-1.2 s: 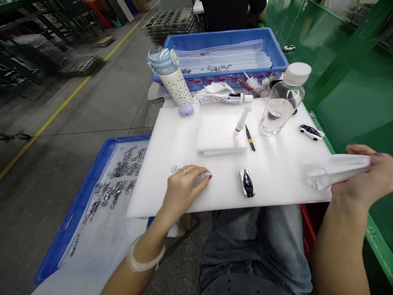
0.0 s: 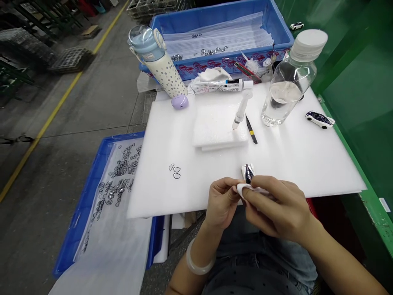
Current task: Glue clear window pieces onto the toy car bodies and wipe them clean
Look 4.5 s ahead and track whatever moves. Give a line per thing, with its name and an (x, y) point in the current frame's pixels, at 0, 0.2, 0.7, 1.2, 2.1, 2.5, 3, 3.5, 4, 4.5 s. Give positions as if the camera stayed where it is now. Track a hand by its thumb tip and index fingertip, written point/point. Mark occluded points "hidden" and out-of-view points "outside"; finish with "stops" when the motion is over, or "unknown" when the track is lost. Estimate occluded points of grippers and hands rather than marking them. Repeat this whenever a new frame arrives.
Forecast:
black and white toy car: (247, 172) (247, 172) (247, 172) (249, 178) (252, 183) (251, 182) (254, 179) (254, 180) (373, 160) outside
white wiping cloth: (246, 189) (269, 185) (265, 178) (263, 181) (274, 183) (270, 183) (280, 168) stops
black-rimmed clear window piece: (236, 189) (240, 188) (249, 183) (246, 179) hidden hidden hidden hidden hidden hidden
left hand: (243, 188)/(242, 186) (244, 189)/(246, 184) (249, 185)/(254, 180) (247, 183)/(249, 175) (259, 191)/(252, 170) (250, 184)/(252, 171) (253, 178)/(254, 171) (252, 180)/(254, 171) (243, 178)/(250, 169) (244, 179)/(249, 172)
right hand: (249, 197)/(244, 196) (274, 192)/(270, 190) (268, 178)/(265, 181) (258, 180)/(258, 181) (266, 181)/(264, 180) (260, 182)/(261, 180) (268, 177)/(273, 166) (257, 188)/(261, 176) (367, 160)/(390, 139) (323, 119)/(324, 110)

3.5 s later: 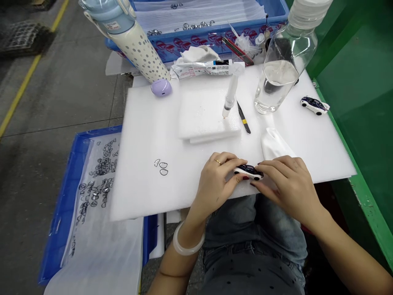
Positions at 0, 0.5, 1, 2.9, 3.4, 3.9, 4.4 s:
black and white toy car: (249, 172) (366, 146) (389, 174) stops
black and white toy car: (314, 105) (314, 105) (323, 100) (240, 157) (241, 156) (242, 157) (244, 160)
clear glue syringe: (231, 95) (231, 95) (231, 95) (293, 129) (294, 132) (298, 133) (345, 89)
left hand: (246, 172)/(248, 163) (237, 171)/(244, 161) (238, 172)/(244, 163) (248, 160)/(244, 153) (248, 159)/(244, 151) (248, 159)/(244, 151) (249, 164)/(245, 153)
right hand: (252, 180)/(255, 168) (359, 146)/(383, 124) (319, 105)/(320, 95) (262, 119)/(276, 154) (368, 68)/(280, 154) (293, 110)/(281, 156) unknown

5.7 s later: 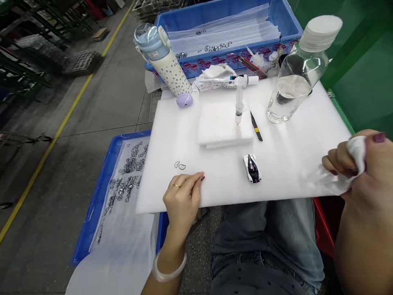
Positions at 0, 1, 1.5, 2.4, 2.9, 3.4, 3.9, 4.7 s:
white wiping cloth: (341, 168) (341, 175) (246, 182) (319, 182) (291, 166) (272, 168) (272, 167) (274, 169)
black-rimmed clear window piece: (201, 177) (225, 186) (233, 184) (247, 187) (258, 170) (256, 166) hidden hidden
left hand: (199, 178)/(203, 174) (231, 181)/(237, 177) (238, 180)/(243, 178) (245, 186)/(249, 182) (254, 173)/(255, 169) (256, 175)/(255, 165) (251, 173)/(253, 163) (253, 175)/(257, 160)
right hand: (367, 127)/(358, 154) (363, 156)/(375, 166) (248, 189)/(242, 182) (329, 174)/(329, 184) (272, 166)/(284, 169) (261, 169)/(268, 172) (260, 167)/(268, 171) (262, 171)/(266, 174)

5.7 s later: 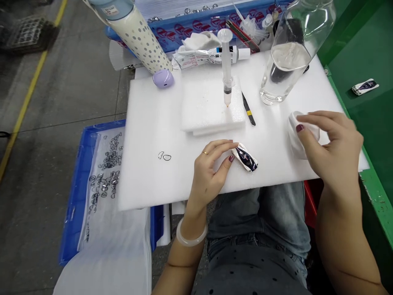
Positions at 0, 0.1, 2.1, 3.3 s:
black and white toy car: (246, 158) (244, 159) outside hidden
white wiping cloth: (302, 134) (299, 137) (312, 121) (312, 121)
left hand: (231, 156)/(239, 145) (230, 154)/(239, 146) (212, 175)/(220, 153) (232, 171)/(233, 148)
right hand: (300, 128)/(297, 121) (293, 139)/(286, 133) unknown

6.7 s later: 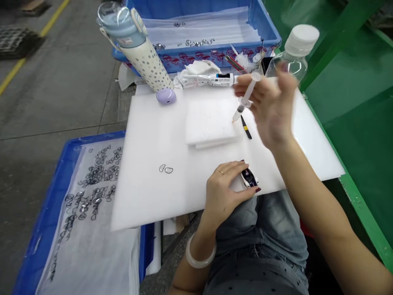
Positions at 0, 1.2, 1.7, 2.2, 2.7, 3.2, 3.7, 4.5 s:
black and white toy car: (249, 178) (244, 169) stops
white wiping cloth: hidden hidden (362, 24) (337, 82) (325, 111) outside (298, 106) (241, 165)
clear bottle with white cap: (290, 66) (290, 66) (291, 86) (316, 95) (333, 102) (284, 87) (280, 82) (280, 82)
black-rimmed clear window piece: (169, 170) (166, 167) (183, 175) (196, 179) (208, 176) (252, 180) (232, 164) (233, 166)
left hand: (257, 185)/(250, 165) (164, 167)/(167, 165) (177, 179)/(187, 175) (181, 174)/(195, 177) (200, 178)/(205, 176) (248, 178)/(245, 173) (235, 168)/(237, 165) (236, 169)/(235, 165)

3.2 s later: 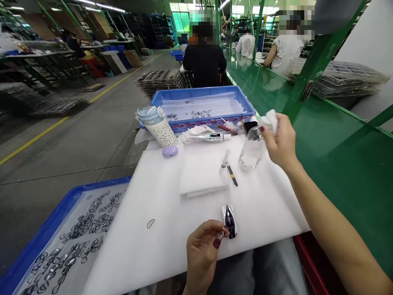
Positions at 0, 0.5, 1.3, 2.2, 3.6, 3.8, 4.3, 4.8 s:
white wiping cloth: (269, 122) (249, 188) (217, 223) (245, 222) (243, 223) (242, 223) (249, 225) (250, 225)
black-rimmed clear window piece: (220, 235) (202, 219) (202, 221) (226, 219) (223, 215) hidden hidden hidden
left hand: (224, 231)/(223, 226) (212, 222)/(217, 217) (213, 223)/(214, 218) (229, 230)/(230, 221) (225, 225)/(227, 214) (226, 225)/(227, 216) (240, 234)/(232, 209) (230, 226)/(230, 210)
right hand: (262, 128)/(269, 119) (248, 186)/(253, 194) (219, 229)/(215, 224) (241, 220)/(236, 219) (235, 222)/(235, 220) (234, 222)/(235, 220) (244, 222)/(240, 220) (241, 224)/(240, 220)

